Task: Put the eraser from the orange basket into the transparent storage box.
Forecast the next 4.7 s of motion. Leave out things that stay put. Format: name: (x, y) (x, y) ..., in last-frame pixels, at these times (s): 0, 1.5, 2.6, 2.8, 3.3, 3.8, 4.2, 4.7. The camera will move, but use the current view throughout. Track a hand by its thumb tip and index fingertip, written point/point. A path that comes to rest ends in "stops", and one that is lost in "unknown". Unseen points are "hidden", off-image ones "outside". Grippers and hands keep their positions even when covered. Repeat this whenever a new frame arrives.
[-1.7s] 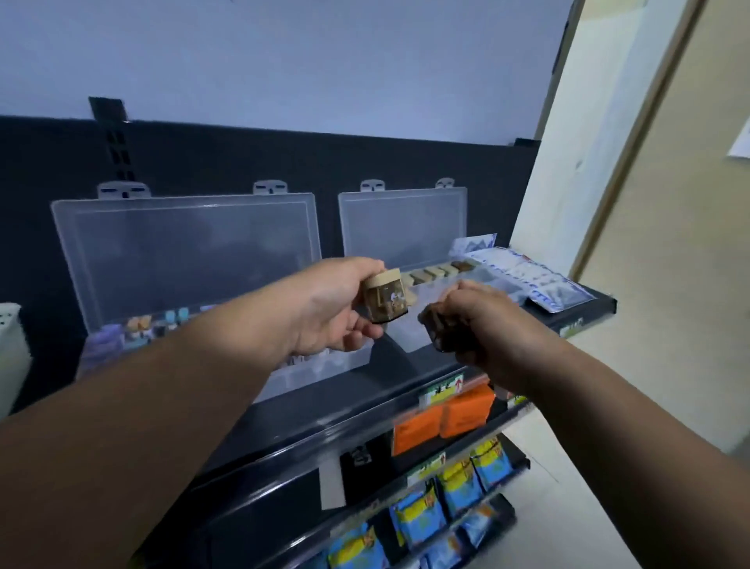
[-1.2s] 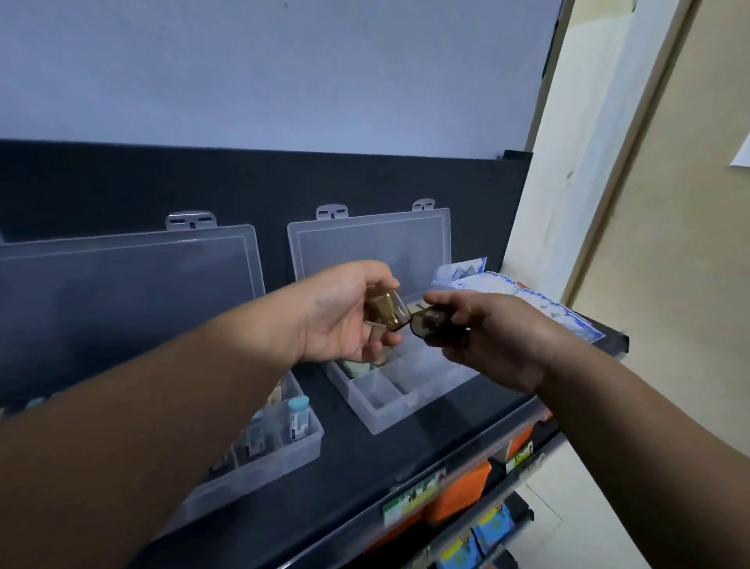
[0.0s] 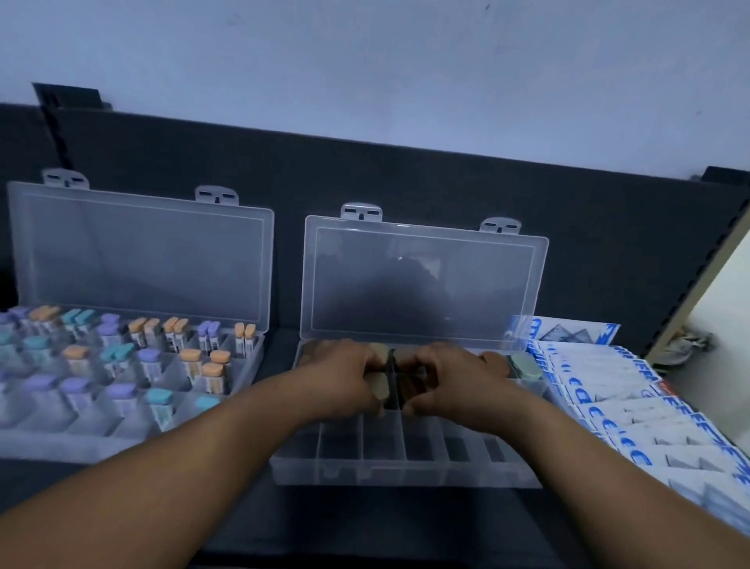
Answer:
left hand: (388, 415)/(389, 380) outside outside outside outside outside outside outside
right hand: (404, 405)/(387, 370) outside outside outside outside outside outside outside

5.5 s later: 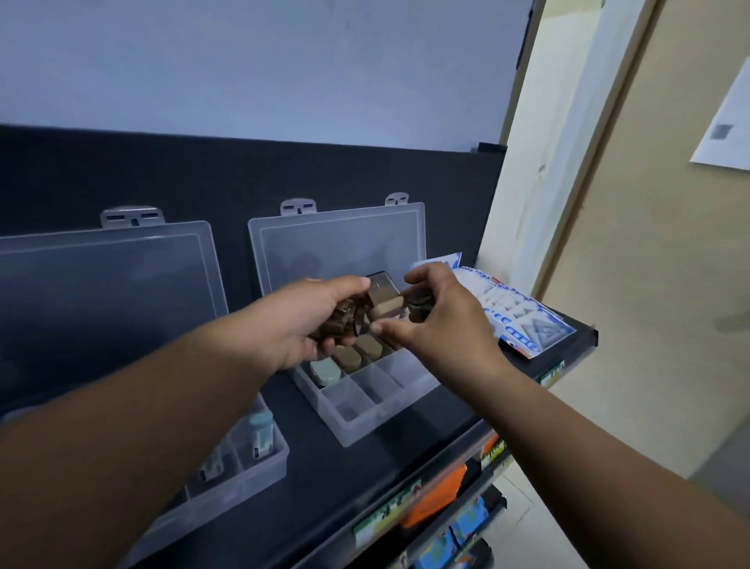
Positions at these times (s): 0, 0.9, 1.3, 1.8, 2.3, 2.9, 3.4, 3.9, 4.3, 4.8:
tan-capped eraser: (343, 319) (404, 277) (406, 307) (411, 311) (406, 325) (410, 334) (415, 327) (415, 327) hidden hidden
beige-capped eraser: (383, 297) (424, 272) (426, 286) (427, 319) stops
green-capped eraser: (420, 305) (444, 259) (444, 270) (432, 301) (434, 286) (451, 284) (442, 307) hidden hidden hidden
left hand: (373, 281)/(370, 302) (411, 289)/(405, 265) (424, 317)/(408, 302) (434, 321)/(413, 304) (426, 334)/(410, 322) (434, 320)/(408, 296) (431, 319)/(402, 299) (335, 359)/(297, 328) unknown
right hand: (371, 325)/(403, 278) (435, 278)/(425, 255) (440, 290)/(424, 270) (438, 323)/(422, 310) (436, 300)/(420, 278) (456, 296)/(436, 278) (451, 319)/(431, 313) (356, 332)/(336, 308) outside unknown

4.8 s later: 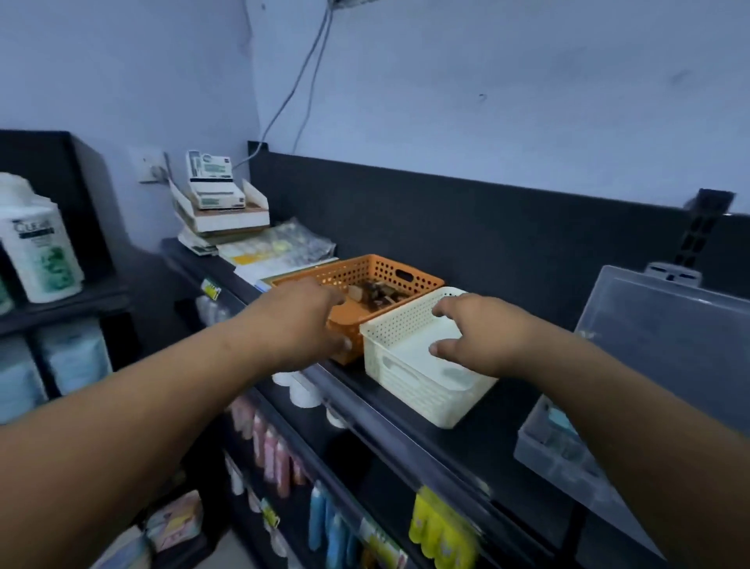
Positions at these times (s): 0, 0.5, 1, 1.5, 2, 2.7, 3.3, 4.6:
brown-capped eraser: hidden hidden hidden (373, 277) (406, 255) outside hidden hidden
tan-capped eraser: hidden hidden hidden (372, 279) (417, 265) hidden hidden hidden
left hand: (356, 339)/(353, 289) (348, 290)/(346, 262) (371, 297)/(380, 292) (366, 285)/(378, 274) (397, 277)/(410, 257) outside unknown
right hand: (427, 342)/(429, 301) (392, 294)/(398, 285) (375, 297)/(382, 299) (364, 289)/(374, 275) (399, 273)/(414, 264) outside unknown

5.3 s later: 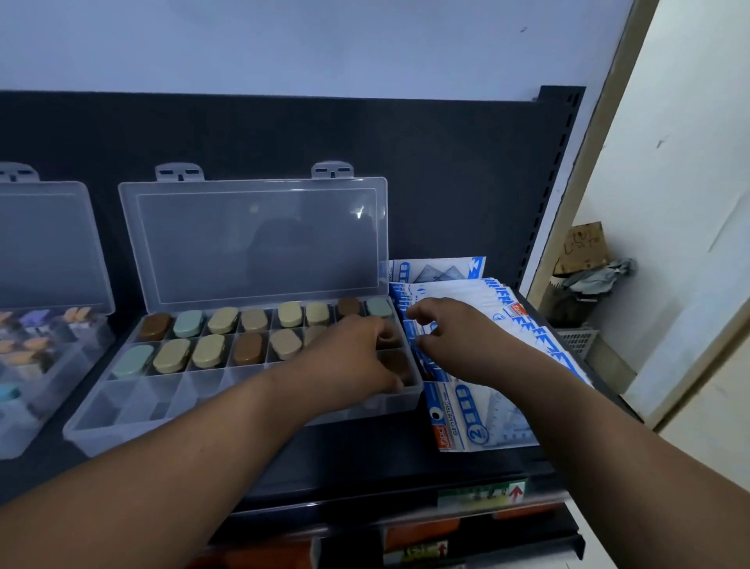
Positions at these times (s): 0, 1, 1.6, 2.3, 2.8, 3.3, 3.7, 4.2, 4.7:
left hand: (407, 382)/(403, 337) outside outside outside outside outside outside outside outside
right hand: (415, 334)/(402, 309) outside outside outside outside outside outside outside outside

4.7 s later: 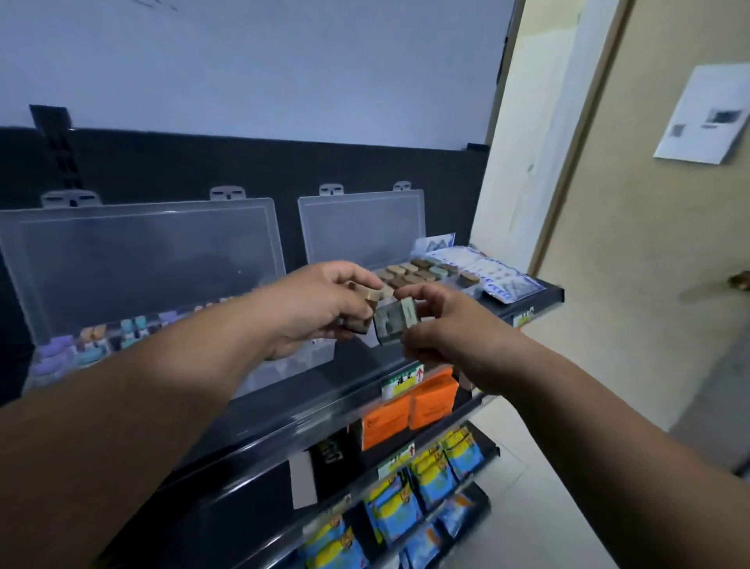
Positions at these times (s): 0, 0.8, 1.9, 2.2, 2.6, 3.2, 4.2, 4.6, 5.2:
beige-capped eraser: (363, 305) (443, 254) (452, 284) (453, 286) (453, 286) hidden hidden hidden hidden
green-capped eraser: (395, 319) (475, 252) (462, 281) stops
left hand: (367, 318)/(385, 291) (450, 263)/(449, 244) (461, 293)/(454, 280) (458, 283)/(444, 271) (397, 279)/(381, 260) outside outside outside outside
right hand: (400, 341)/(387, 303) (480, 261)/(467, 243) (469, 289)/(452, 277) (458, 275)/(444, 263) (419, 267)/(402, 253) (109, 409)/(65, 363) outside outside outside

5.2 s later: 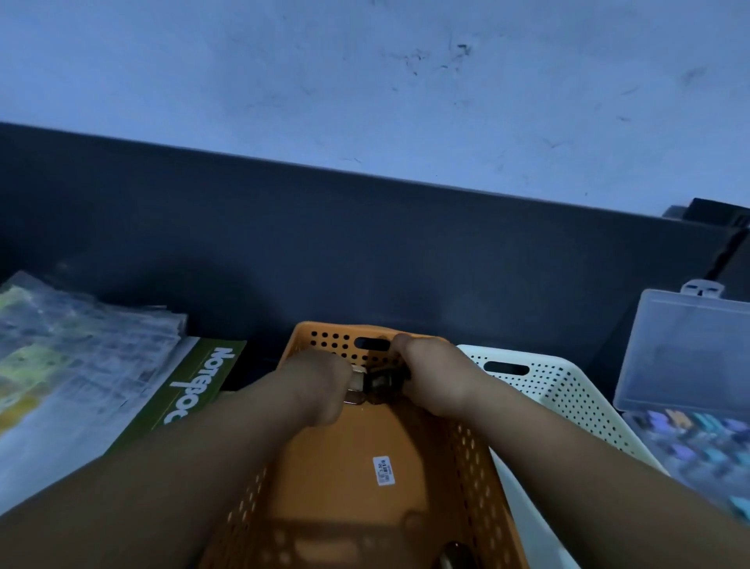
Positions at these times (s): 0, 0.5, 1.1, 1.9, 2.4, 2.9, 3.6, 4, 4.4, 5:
green-capped eraser: (356, 382) (417, 359) outside outside outside outside hidden hidden hidden hidden
brown-capped eraser: (386, 380) (455, 361) outside outside outside outside hidden hidden hidden hidden
left hand: (335, 399)/(342, 395) (428, 393)/(433, 350) outside outside outside outside outside outside outside outside/(435, 512)
right hand: (402, 375)/(391, 359) (461, 382)/(461, 340) outside outside outside outside outside outside outside (585, 488)/(538, 432)

